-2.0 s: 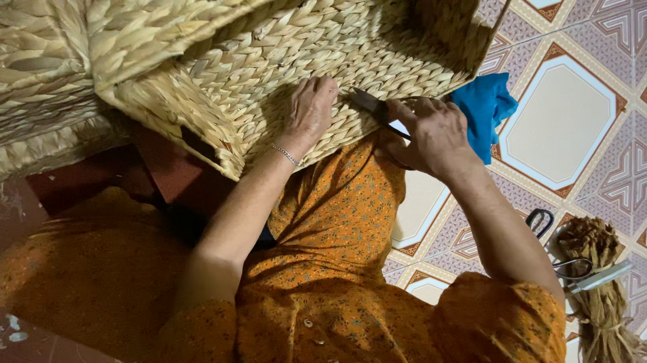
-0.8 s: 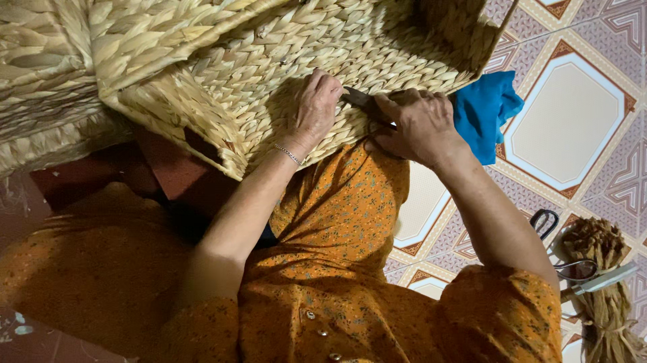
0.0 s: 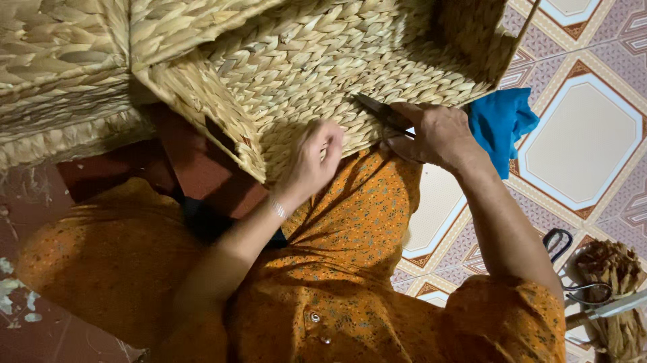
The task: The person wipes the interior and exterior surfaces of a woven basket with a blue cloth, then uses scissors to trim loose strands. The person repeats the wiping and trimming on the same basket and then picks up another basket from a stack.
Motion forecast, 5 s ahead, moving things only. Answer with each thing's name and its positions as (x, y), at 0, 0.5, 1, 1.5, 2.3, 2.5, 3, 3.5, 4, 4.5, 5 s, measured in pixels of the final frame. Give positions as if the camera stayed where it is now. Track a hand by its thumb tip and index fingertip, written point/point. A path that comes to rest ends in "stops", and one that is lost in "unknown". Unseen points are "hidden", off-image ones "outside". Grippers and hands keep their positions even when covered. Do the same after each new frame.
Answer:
small black-handled scissors: (386, 114) (379, 108) (327, 86) (320, 84) (317, 81) (316, 80) (319, 82) (322, 83) (318, 79) (334, 88) (443, 167)
left hand: (336, 139)/(337, 143) (185, 80)/(120, 44) (209, 64)/(165, 8) (197, 61)/(160, 16) (197, 64)/(161, 16) (196, 64)/(160, 18) (201, 65)/(163, 18) (199, 67)/(165, 19) (202, 69)/(166, 18) (203, 59)/(158, 7) (181, 53)/outside
right hand: (389, 143)/(393, 103) (388, 126)/(394, 98) (352, 112)/(367, 95) (349, 119)/(353, 97) (346, 115)/(350, 93) (345, 117)/(348, 97) (345, 115)/(347, 93) (342, 112)/(345, 94) (340, 109)/(342, 90) (363, 115)/(369, 95) (440, 177)/(453, 166)

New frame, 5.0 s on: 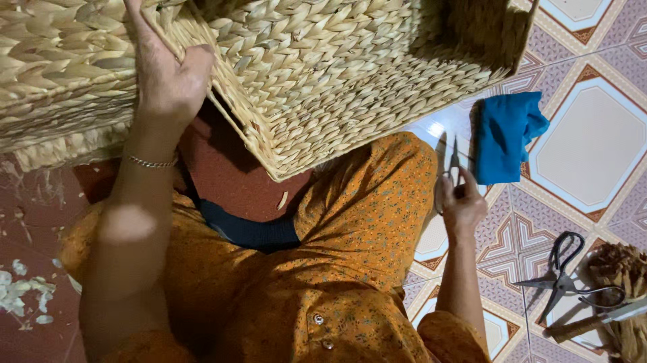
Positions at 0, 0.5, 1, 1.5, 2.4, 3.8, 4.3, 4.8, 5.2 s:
rectangular woven basket: (339, 63) (342, 51) (354, 46) (384, 60) (392, 59) outside outside outside hidden
left hand: (196, 57)/outside (181, 35)/outside (199, 44)/outside (171, 59)/(170, 44) (236, 157)/(208, 91) unknown
right hand: (448, 180)/(462, 169) (444, 163)/(452, 156) (423, 140)/(428, 125) (612, 8)/outside (620, 53)/(562, 25) outside outside outside outside

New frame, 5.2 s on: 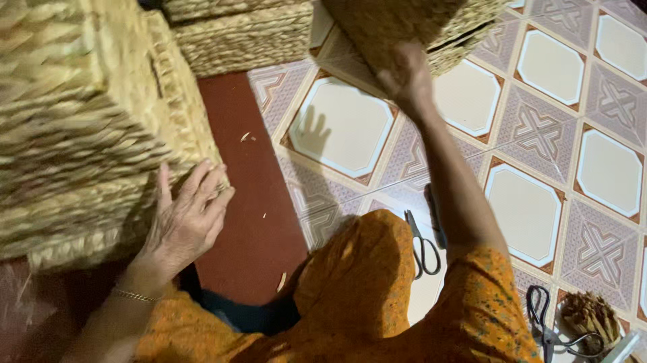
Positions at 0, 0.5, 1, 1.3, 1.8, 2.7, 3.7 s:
rectangular woven basket: (425, 20) (425, 20) outside outside (418, 29) (356, 108) (351, 127)
left hand: (218, 214)/(221, 188) (206, 214)/(209, 189) (206, 211)/(208, 191) (204, 213)/(207, 193) (210, 214)/(211, 196) (214, 211)/(216, 190) (292, 141)/(298, 135)
right hand: (379, 72)/(395, 44) (454, 10)/outside (377, 36)/outside (427, 5)/(440, 8) unknown

